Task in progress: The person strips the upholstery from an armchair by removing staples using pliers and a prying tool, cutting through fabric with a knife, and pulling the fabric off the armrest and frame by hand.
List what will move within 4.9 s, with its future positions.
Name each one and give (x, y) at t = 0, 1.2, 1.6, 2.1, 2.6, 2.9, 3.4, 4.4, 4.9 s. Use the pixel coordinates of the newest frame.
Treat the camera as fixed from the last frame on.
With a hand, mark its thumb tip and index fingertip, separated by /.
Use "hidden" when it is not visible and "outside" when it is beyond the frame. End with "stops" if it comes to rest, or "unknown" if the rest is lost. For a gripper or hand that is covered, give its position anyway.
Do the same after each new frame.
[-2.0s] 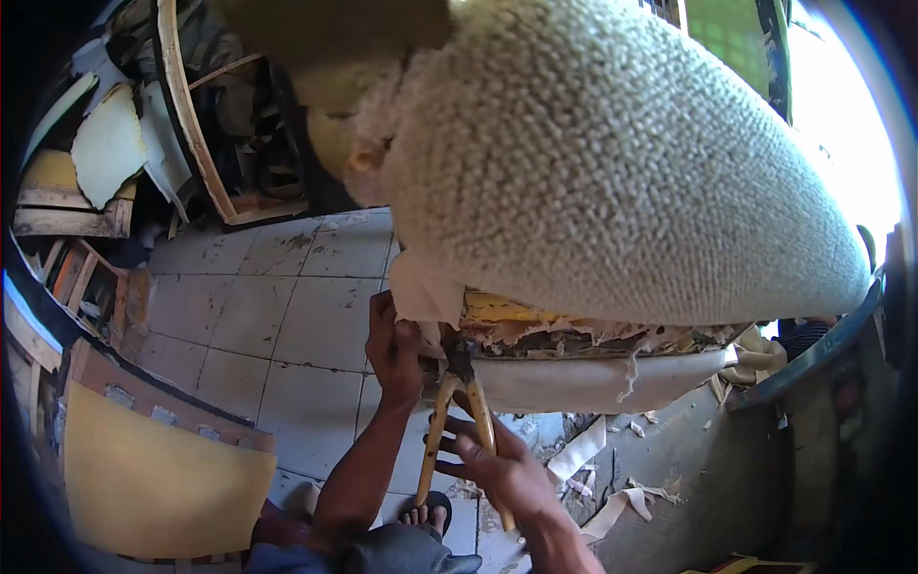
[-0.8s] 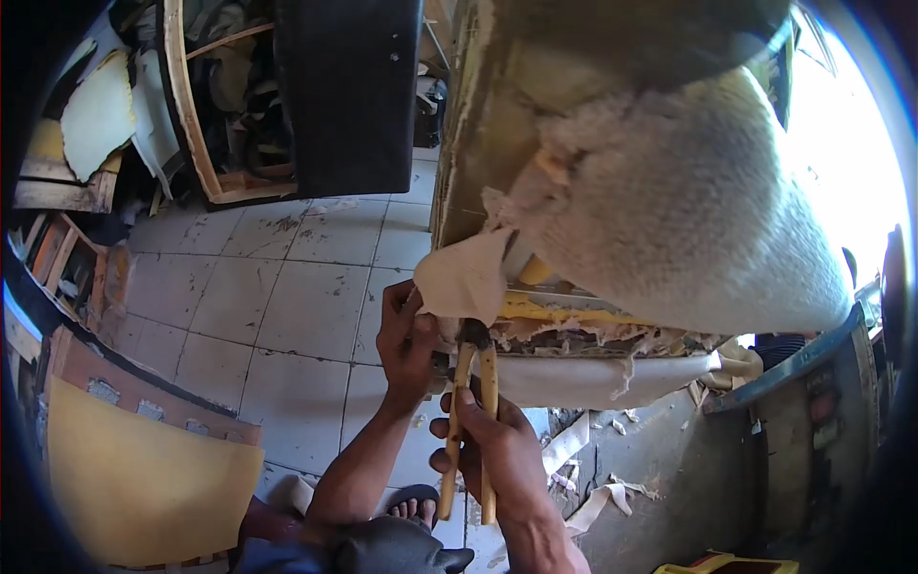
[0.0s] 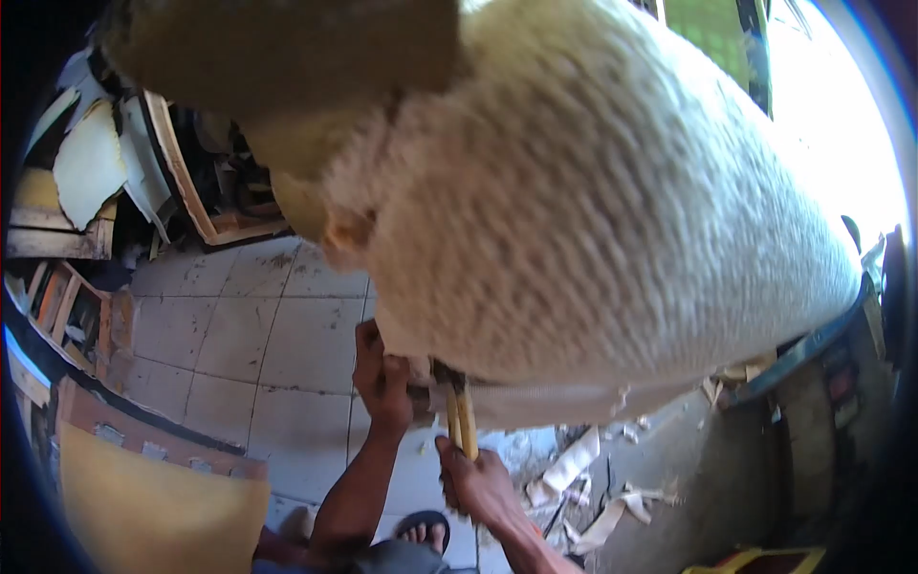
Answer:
long yellow-handled pincers: (459, 419) (455, 421) (459, 422) (452, 460) (459, 445) (445, 440) (493, 406) (598, 512) (634, 525)
left hand: (396, 360)/(401, 335) (383, 340)/(390, 322) (381, 340)/(388, 317) (376, 349)/(379, 320) (384, 344)/(399, 326) (379, 343)/(399, 323) (363, 344)/(387, 317) (531, 367)/(541, 342) (521, 376)/(537, 356)
right hand: (442, 437)/(445, 470) (444, 453)/(448, 447) (448, 451)/(450, 449) (449, 475)/(459, 468) (448, 463)/(444, 424) (434, 423)/(419, 410) (496, 425)/(506, 401) (600, 525)/(601, 495) (633, 433)/(638, 403)

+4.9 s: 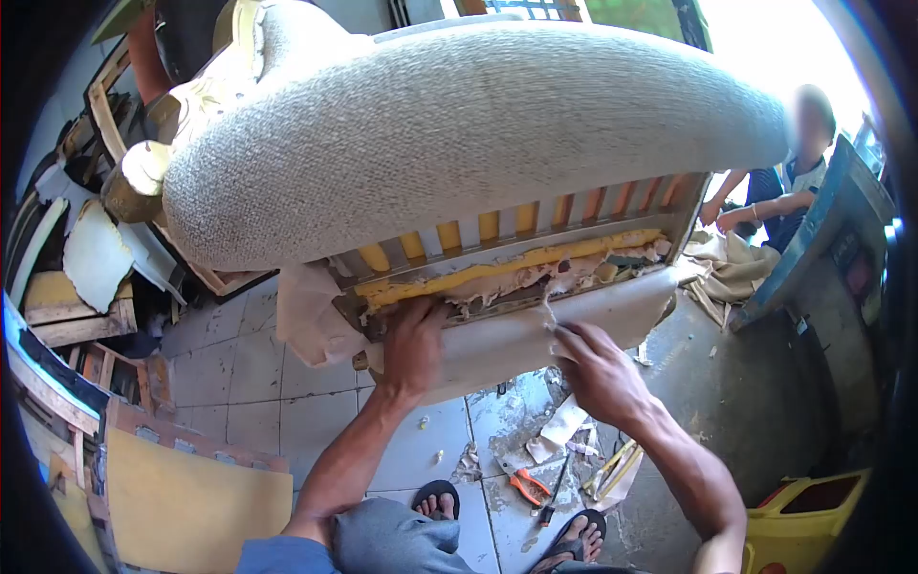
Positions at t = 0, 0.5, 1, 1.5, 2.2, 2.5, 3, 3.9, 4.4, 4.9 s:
gold-trimmed upholstered armchair: (473, 194) (473, 194) (473, 194) (473, 194) (473, 194) (473, 194) (473, 194) (473, 194) (478, 186) (411, 192)
long yellow-handled pincers: (614, 468) (614, 468) (614, 468) (634, 444) (606, 325) (582, 305) (606, 290) (639, 455) (631, 469) (631, 469)
left hand: (438, 324)/(448, 304) (486, 309)/(482, 279) (555, 295)/(549, 264) (550, 272)/(550, 260) (550, 276)/(553, 263) (546, 277)/(548, 268) (550, 276)/(552, 266) (571, 298)/(566, 262) (250, 202)/(235, 121) (157, 211)/(143, 189)
right hand: (567, 362)/(560, 329) (494, 304)/(488, 276) (571, 421)/(584, 420) (596, 452)/(612, 452) (603, 365)/(621, 317) (587, 345)/(614, 300) (619, 320)/(620, 301) (632, 450)/(648, 434) (710, 137)/(708, 132) (616, 165)/(606, 145)

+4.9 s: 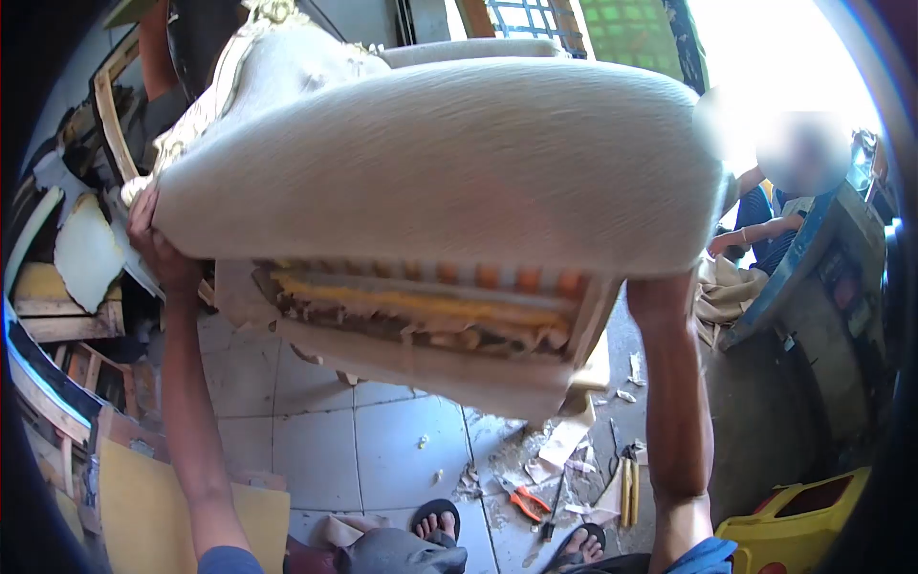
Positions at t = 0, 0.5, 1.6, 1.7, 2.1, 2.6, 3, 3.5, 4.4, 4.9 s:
gold-trimmed upholstered armchair: (430, 215) (402, 203) (537, 39) stops
beige armrest fabric cover: (445, 172) (445, 172) (340, 289) (341, 283) (315, 304) (366, 325) (377, 323) (324, 274) (341, 312) (324, 328)
left hand: (171, 213)/(157, 187) (229, 138)/(228, 157) (427, 322)/(409, 342) (433, 320)/(420, 342) (435, 357)/(430, 372) (437, 355)/(430, 364) (437, 342)/(429, 350) (428, 318)/(416, 330) (454, 327)/(426, 343) (480, 359)/(468, 377)
right hand: (637, 204)/(627, 185) (466, 243)/(468, 278) (456, 306)/(450, 317) (457, 309)/(451, 319) (458, 312)/(452, 324) (459, 316)/(454, 327) (456, 318)/(452, 330) (450, 305)/(452, 321) (562, 265)/(605, 265) (527, 314)/(557, 275)

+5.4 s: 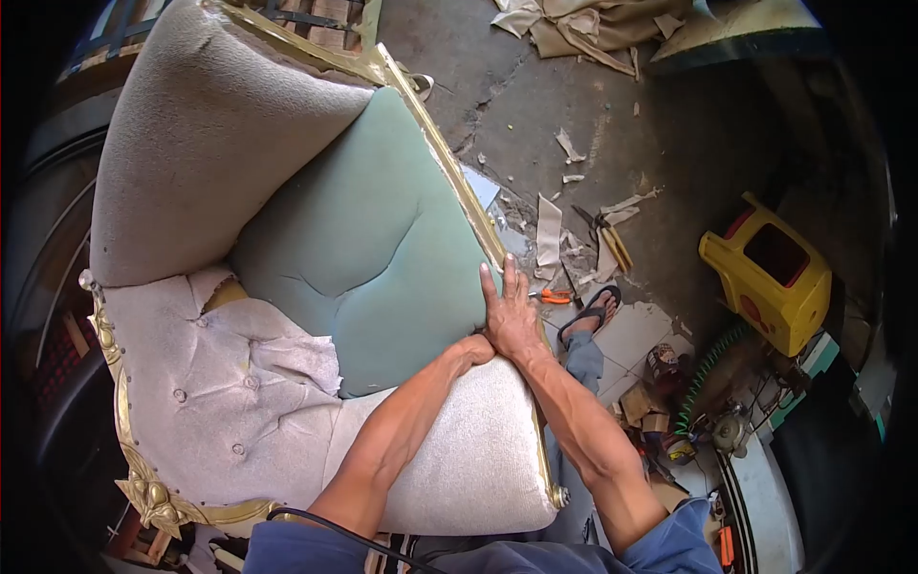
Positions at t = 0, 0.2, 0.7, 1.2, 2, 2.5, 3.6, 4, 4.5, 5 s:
gold-trimmed upholstered armchair: (308, 294) (308, 294) (312, 294) (315, 293) (315, 305) (302, 307) (299, 303) (307, 300) (299, 313) (296, 305)
beige armrest fabric cover: (459, 452) (461, 458) (463, 455) (461, 457) (463, 458) (444, 464) (464, 464) (488, 480) (455, 466) (454, 459)
left hand: (507, 336)/(506, 330) (494, 331)/(489, 322) (489, 338)/(487, 340) (509, 344)/(497, 342) (513, 327)/(487, 334) (519, 340)/(490, 340) (537, 363)/(500, 373) (504, 381)/(485, 392) (450, 382)/(448, 369) (418, 371)/(420, 375)
right hand: (489, 312)/(483, 263) (484, 320)/(485, 262) (482, 329)/(483, 260) (486, 331)/(486, 260) (549, 278)/(546, 258) (545, 307)/(541, 312) stops

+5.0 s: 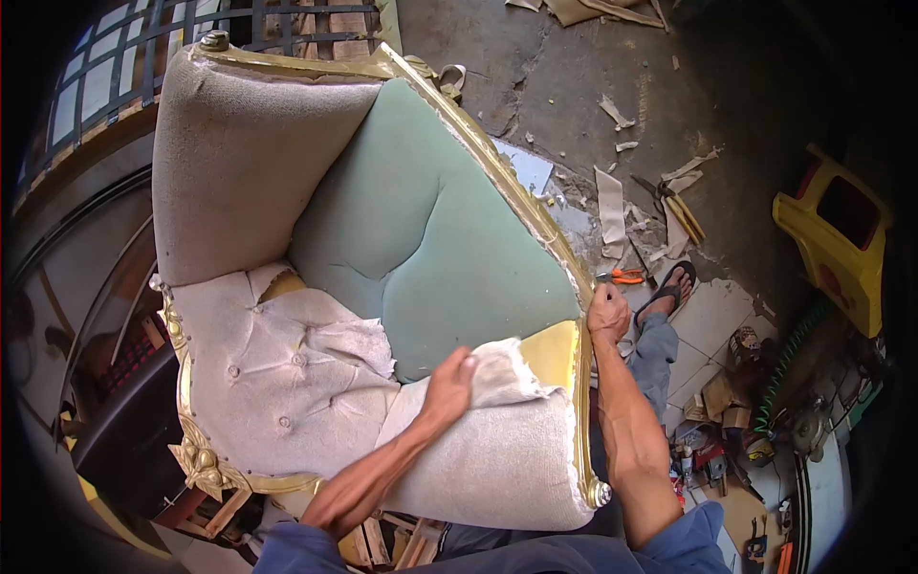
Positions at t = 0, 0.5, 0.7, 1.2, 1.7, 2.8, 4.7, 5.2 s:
gold-trimmed upholstered armchair: (351, 294) (376, 303) (371, 300) (368, 310) (368, 311) (389, 344) (381, 357) (381, 357)
beige armrest fabric cover: (488, 445) (472, 491) (419, 505) (412, 492) outside outside outside (592, 524)
left hand: (455, 351)/(459, 356) (446, 525)/(449, 519) (448, 545)/(446, 534) (302, 476)/(294, 473) (317, 484)/(311, 490) (431, 524)/(454, 523) unknown
right hand: (604, 282)/(601, 286) (599, 279)/(607, 278) (504, 282)/(514, 264) (382, 442)/(392, 430) outside (449, 539)/(426, 522) unknown

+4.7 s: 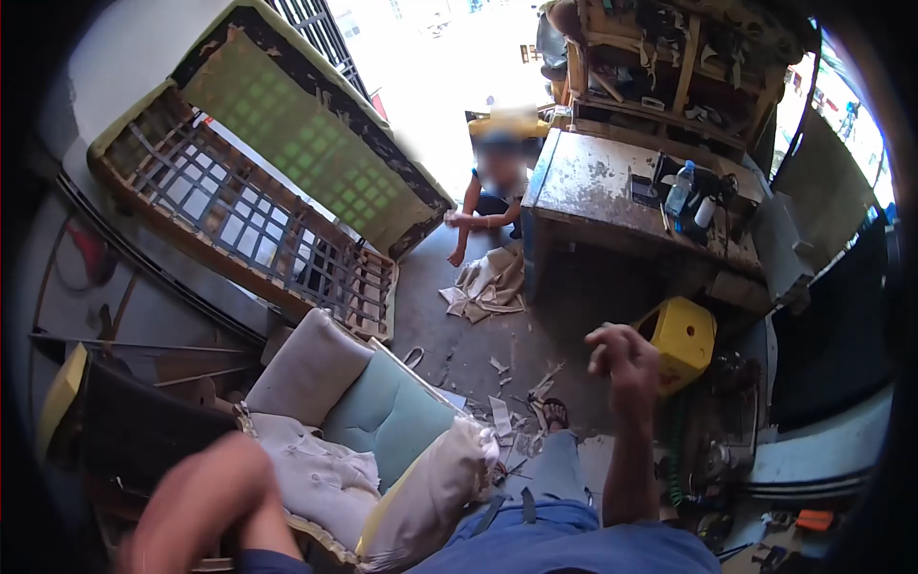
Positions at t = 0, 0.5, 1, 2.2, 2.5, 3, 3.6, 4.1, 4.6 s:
knife with pale yellow handle: hidden hidden hidden (532, 356) (491, 434) (479, 445) (499, 440) (488, 437) (481, 440)
beige armrest fabric cover: (430, 495) (467, 446) hidden (451, 470) (457, 469) (455, 471) (459, 486) (442, 483) (442, 483)

